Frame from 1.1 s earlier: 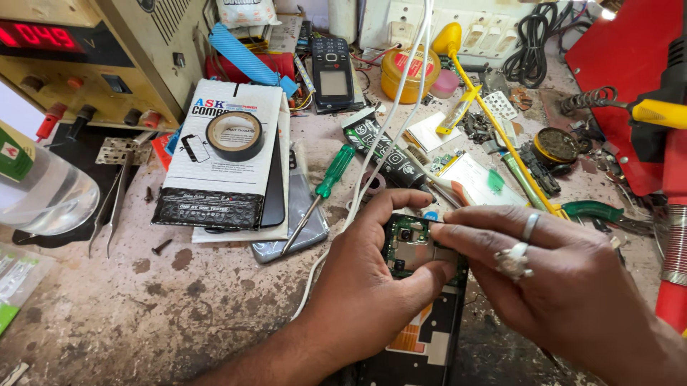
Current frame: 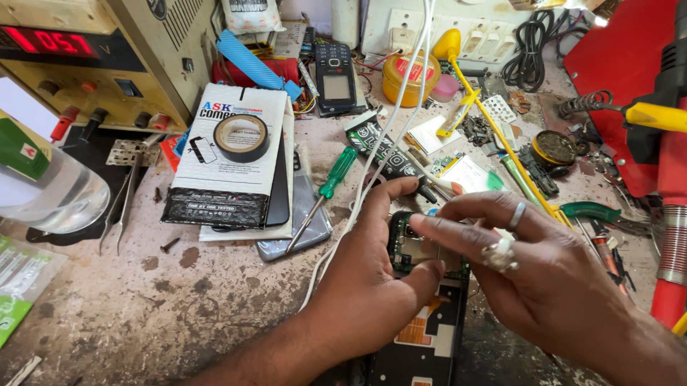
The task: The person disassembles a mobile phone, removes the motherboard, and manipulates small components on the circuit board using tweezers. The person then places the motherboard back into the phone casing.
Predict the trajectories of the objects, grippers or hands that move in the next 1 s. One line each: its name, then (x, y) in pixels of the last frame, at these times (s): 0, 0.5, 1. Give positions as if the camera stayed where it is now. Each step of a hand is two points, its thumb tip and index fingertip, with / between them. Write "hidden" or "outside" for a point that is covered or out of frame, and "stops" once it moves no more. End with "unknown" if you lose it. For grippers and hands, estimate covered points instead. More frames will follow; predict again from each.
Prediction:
opened black smartphone with green motherboard: (421, 308) (422, 311) (405, 284)
left hand: (440, 268)/(418, 187) (416, 260)/(417, 183) (407, 225)/(398, 180)
right hand: (472, 256)/(421, 225) (481, 240)/(457, 213) (471, 277)/(441, 198)

